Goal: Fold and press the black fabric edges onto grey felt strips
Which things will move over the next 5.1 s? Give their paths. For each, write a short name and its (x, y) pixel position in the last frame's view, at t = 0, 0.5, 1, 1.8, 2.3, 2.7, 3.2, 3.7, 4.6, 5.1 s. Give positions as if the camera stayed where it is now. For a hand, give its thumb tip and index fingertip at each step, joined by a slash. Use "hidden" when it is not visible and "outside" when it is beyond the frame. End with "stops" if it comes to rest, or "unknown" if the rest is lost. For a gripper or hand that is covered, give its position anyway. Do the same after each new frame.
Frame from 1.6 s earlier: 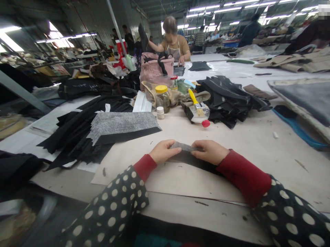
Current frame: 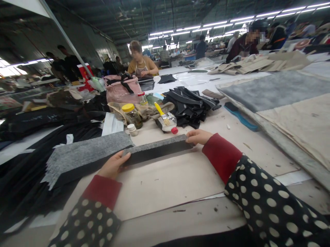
grey felt strip with black fabric: (156, 150) (156, 151) (156, 154) (157, 162) (157, 162) (155, 162) (161, 159) (153, 162) stops
right hand: (187, 142)/(186, 141) (189, 143)/(188, 142) (190, 147)/(190, 147) (197, 151)/(195, 152) (198, 164)/(190, 161) (194, 163)/(190, 160) (194, 162)/(191, 160) (196, 161)/(192, 161) (191, 152)/(194, 153) (192, 152)/(195, 154)

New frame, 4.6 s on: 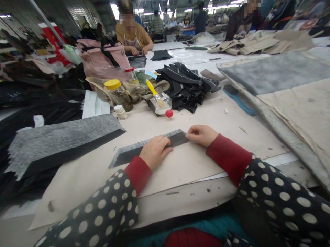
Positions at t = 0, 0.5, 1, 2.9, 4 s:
grey felt strip with black fabric: (143, 148) (143, 148) (142, 147) (181, 136) (197, 158)
left hand: (172, 149)/(169, 148) (172, 148)/(172, 147) (172, 148)/(173, 146) (180, 139)/(181, 126) (190, 164)/(187, 158)
right hand: (187, 136)/(189, 138) (187, 136)/(189, 139) (186, 137)/(189, 138) (186, 148)/(189, 143) (209, 161)/(203, 156)

